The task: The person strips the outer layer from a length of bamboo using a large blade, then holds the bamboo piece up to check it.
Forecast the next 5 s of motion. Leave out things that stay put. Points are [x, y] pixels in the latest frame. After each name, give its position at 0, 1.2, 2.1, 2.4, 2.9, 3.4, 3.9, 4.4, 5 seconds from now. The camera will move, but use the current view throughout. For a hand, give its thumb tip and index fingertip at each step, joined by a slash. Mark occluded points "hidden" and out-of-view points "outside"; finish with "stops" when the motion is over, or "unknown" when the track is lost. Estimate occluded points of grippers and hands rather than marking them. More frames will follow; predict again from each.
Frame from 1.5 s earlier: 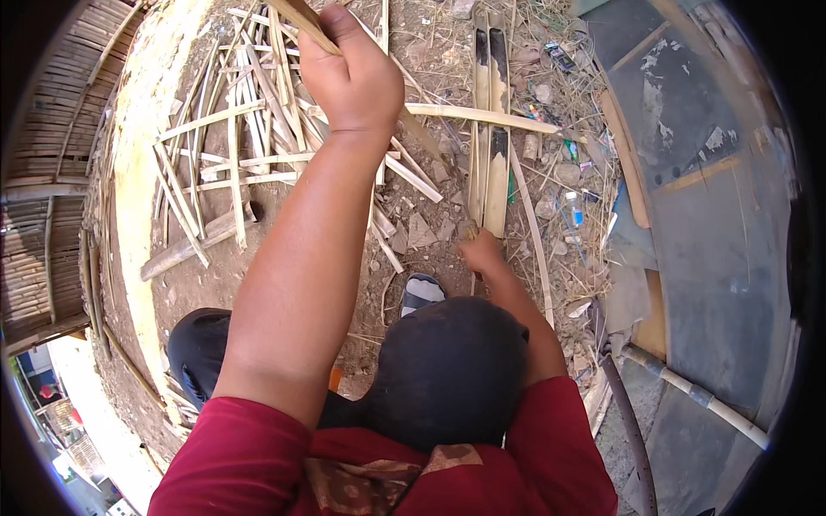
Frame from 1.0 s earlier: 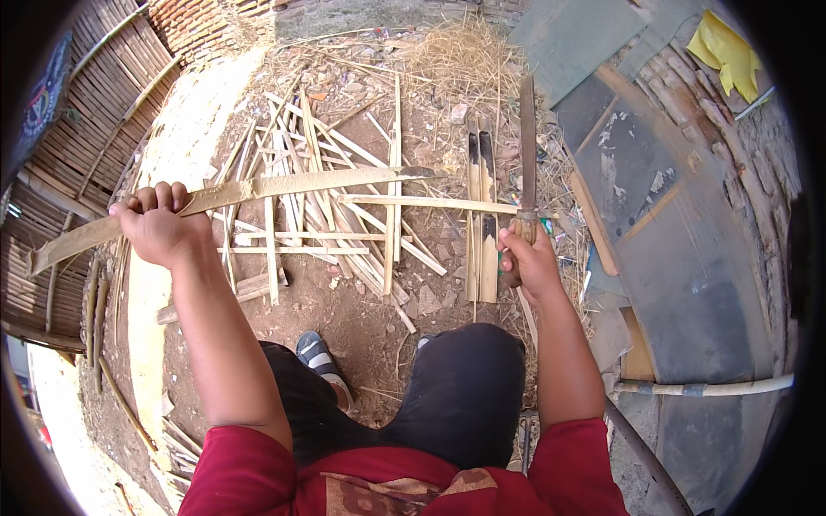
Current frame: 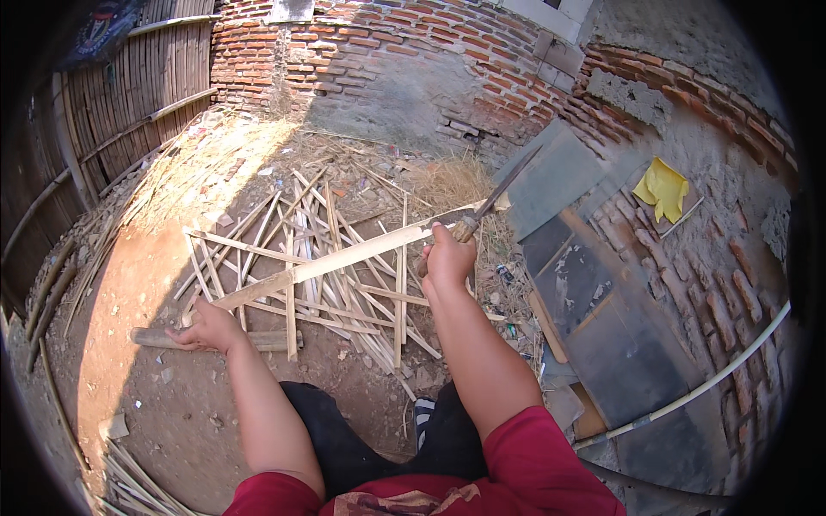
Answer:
long bamboo strip with a dark patch: [346, 257] [344, 281] [351, 280] [348, 275] [351, 283] [356, 293] [367, 303] [371, 301] [357, 296]
machete with a wooden handle: [488, 204] [466, 246] [490, 239] [468, 229] [489, 222] [392, 278] [378, 291] [368, 282] [399, 256]
left hand: [193, 296]/[171, 329] [313, 310]/[300, 312] [310, 307]/[299, 308] [316, 310]/[306, 310] [316, 313]/[307, 314] [339, 316]/[325, 319] [362, 317]/[347, 320] [368, 313]/[353, 315] [352, 315]/[336, 322]
right hand: [437, 223]/[446, 226] [490, 291]/[499, 282] [491, 286]/[500, 279] [475, 276]/[482, 270] [485, 279]/[491, 271] [441, 309]/[444, 296] [431, 317]/[435, 307] [425, 312]/[426, 302] [445, 294]/[451, 282]

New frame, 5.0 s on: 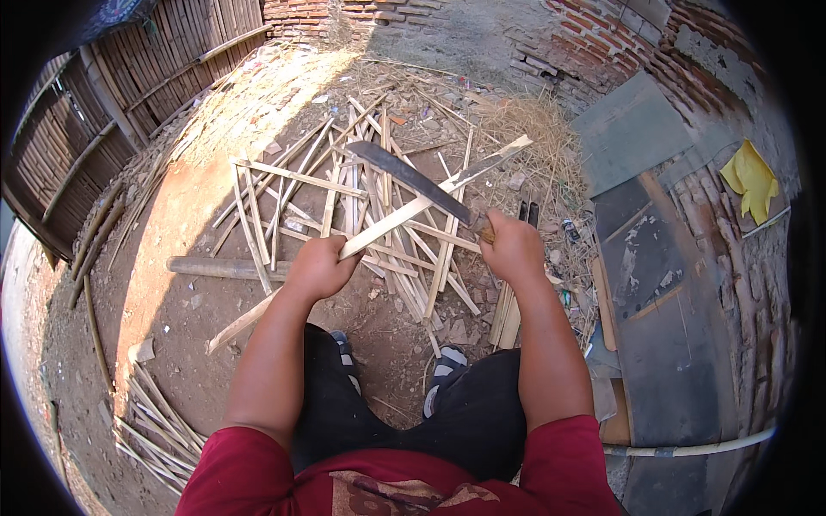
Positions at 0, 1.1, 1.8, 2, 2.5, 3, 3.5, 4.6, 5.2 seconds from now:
long bamboo strip with a dark patch: [370, 233] [367, 226] [377, 226] [391, 227] [382, 234] [375, 220] [377, 226] [380, 229] [383, 237]
machete with a wooden handle: [429, 190] [505, 164] [483, 172] [391, 241] [423, 220] [521, 159] [465, 190] [457, 183] [403, 229]
left hand: [361, 256]/[344, 261] [339, 252]/[326, 253] [338, 257]/[330, 255] [350, 264]/[341, 265] [355, 264]/[346, 265] [342, 260]/[336, 262] [343, 264]/[335, 265] [353, 263]/[341, 266] [354, 265]/[343, 265]
right hand: [481, 243]/[491, 229] [517, 233]/[529, 228] [509, 241]/[519, 231] [466, 257]/[472, 248] [482, 265]/[488, 247] [531, 232]/[543, 219] [496, 249]/[496, 243] [482, 253]/[493, 231] [455, 276]/[466, 257]

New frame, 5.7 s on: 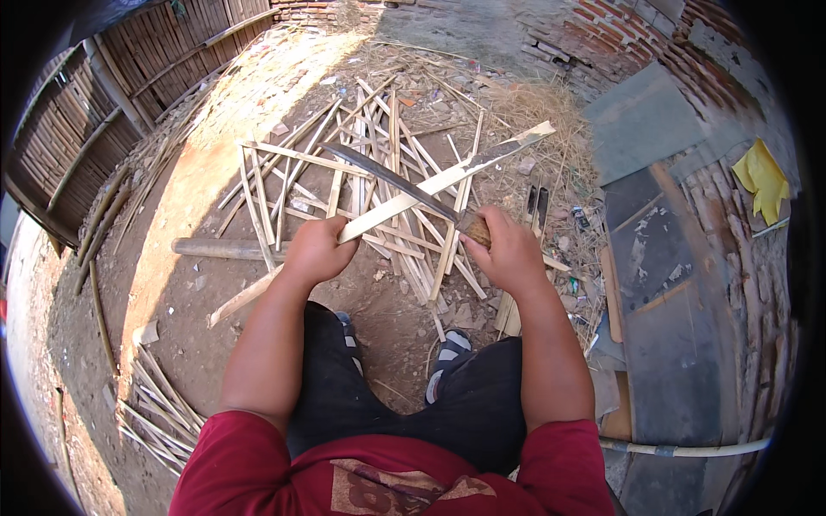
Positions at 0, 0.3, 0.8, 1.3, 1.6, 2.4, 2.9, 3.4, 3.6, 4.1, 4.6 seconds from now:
long bamboo strip with a dark patch: [378, 215] [378, 210] [390, 214] [392, 214] [397, 212] [379, 203] [377, 206] [384, 203] [398, 200] [388, 204] [390, 212]
machete with a wooden handle: [413, 191] [396, 207] [368, 233] [374, 211] [372, 201] [405, 175] [461, 151] [491, 148] [404, 199] [395, 217] [394, 229]
left hand: [354, 239]/[345, 237] [349, 238]/[341, 235] [368, 240]/[363, 230] [372, 237]/[364, 231] [380, 235]/[373, 228] [358, 231]/[347, 233] [356, 230]/[342, 230] stops
right hand: [467, 239]/[482, 213] [462, 254]/[466, 231] [438, 253]/[445, 234] [438, 247]/[447, 228] [436, 239]/[447, 222] [461, 228]/[473, 213] [488, 216]/[503, 204] [509, 222]/[521, 204] [475, 245]/[479, 218] [466, 241]/[471, 219] [466, 248]/[466, 224]

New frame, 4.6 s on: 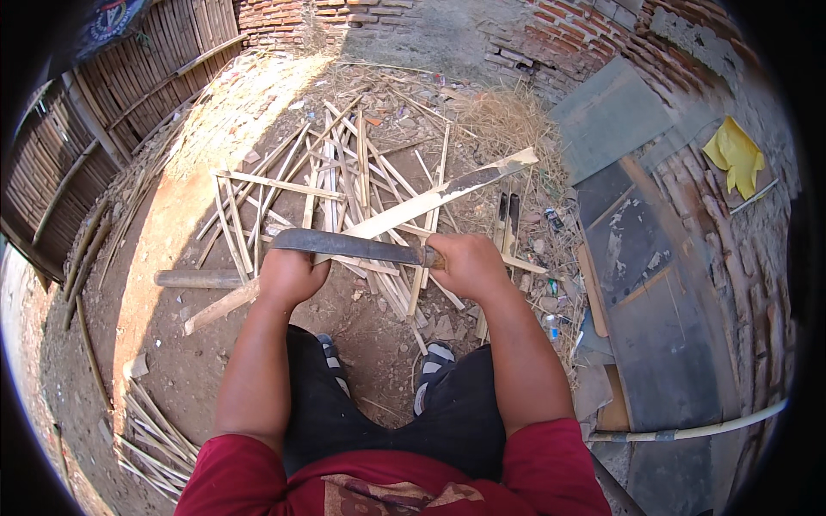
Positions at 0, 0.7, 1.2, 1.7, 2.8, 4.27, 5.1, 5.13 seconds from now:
machete with a wooden handle: [365, 249] [398, 222] [365, 233] [360, 241] [502, 157] [385, 227] [432, 184] [390, 218]
right hand: [437, 262]/[435, 238] [457, 255]/[458, 235] [431, 260]/[433, 245] [432, 260]/[435, 239] [497, 220]/[507, 214] [453, 258]/[456, 235] [456, 249]/[473, 225] [448, 257]/[463, 231]

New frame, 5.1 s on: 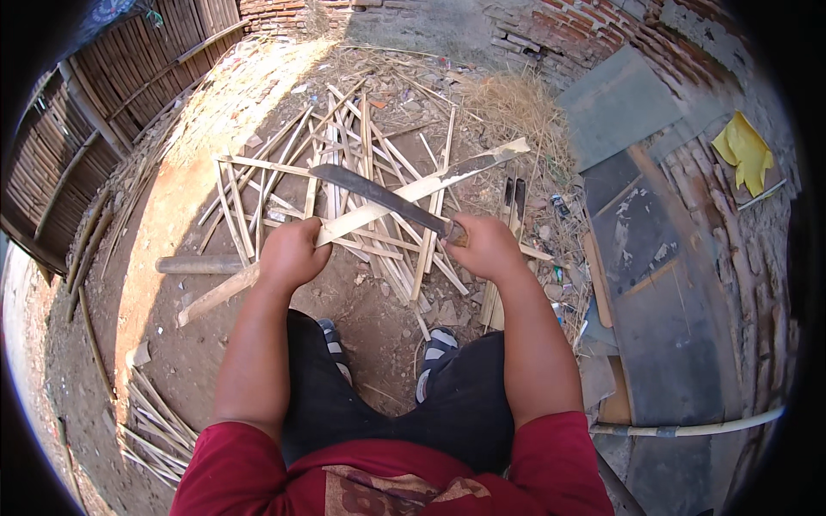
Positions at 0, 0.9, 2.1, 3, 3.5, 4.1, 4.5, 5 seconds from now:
long bamboo strip with a dark patch: [351, 221] [339, 219] [449, 231] [413, 183] [403, 189] [418, 200] [415, 205] [397, 191]
machete with a wooden handle: [392, 201] [489, 142] [568, 164] [453, 144] [444, 169] [369, 216] [365, 220] [400, 182]
left hand: [322, 246]/[310, 240] [313, 242]/[300, 240] [332, 306]/[327, 254] [333, 229]/[318, 232] [328, 236]/[314, 239] [341, 241]/[328, 245] stops
right hand: [452, 242]/[468, 215] [485, 212]/[501, 201] [519, 183]/[518, 180] [478, 209]/[488, 200] [478, 224]/[489, 205] [441, 239]/[445, 223] [432, 239]/[440, 224] [451, 230]/[460, 218]

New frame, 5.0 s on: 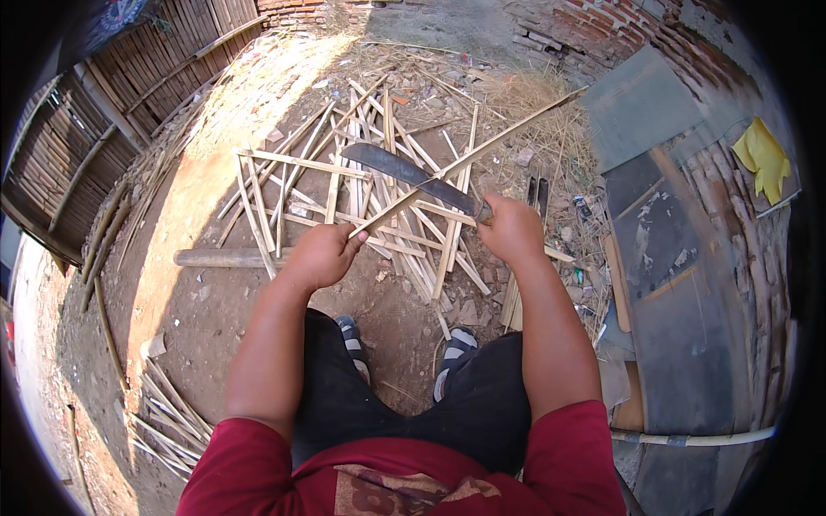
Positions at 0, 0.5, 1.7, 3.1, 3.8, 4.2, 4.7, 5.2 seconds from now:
long bamboo strip with a dark patch: [418, 188] [420, 190] [422, 184] [369, 231] [385, 235] [385, 236] [386, 233] [380, 231]
machete with a wooden handle: [421, 179] [411, 190] [503, 136] [417, 182] [416, 186] [406, 185] [466, 155] [459, 158]
left hand: [359, 237]/[345, 246] [361, 238]/[350, 248] [311, 266]/[302, 273] [271, 317]/[264, 308] [295, 329]/[288, 341] [289, 334]/[281, 343] [272, 344]/[264, 354] [272, 344]/[266, 363]
right hand: [473, 229]/[481, 217] [469, 232]/[477, 218] [514, 205]/[523, 199] [464, 244]/[469, 222] [460, 245]/[466, 220] [454, 245]/[460, 219] [483, 226]/[492, 204] [482, 229]/[491, 204]

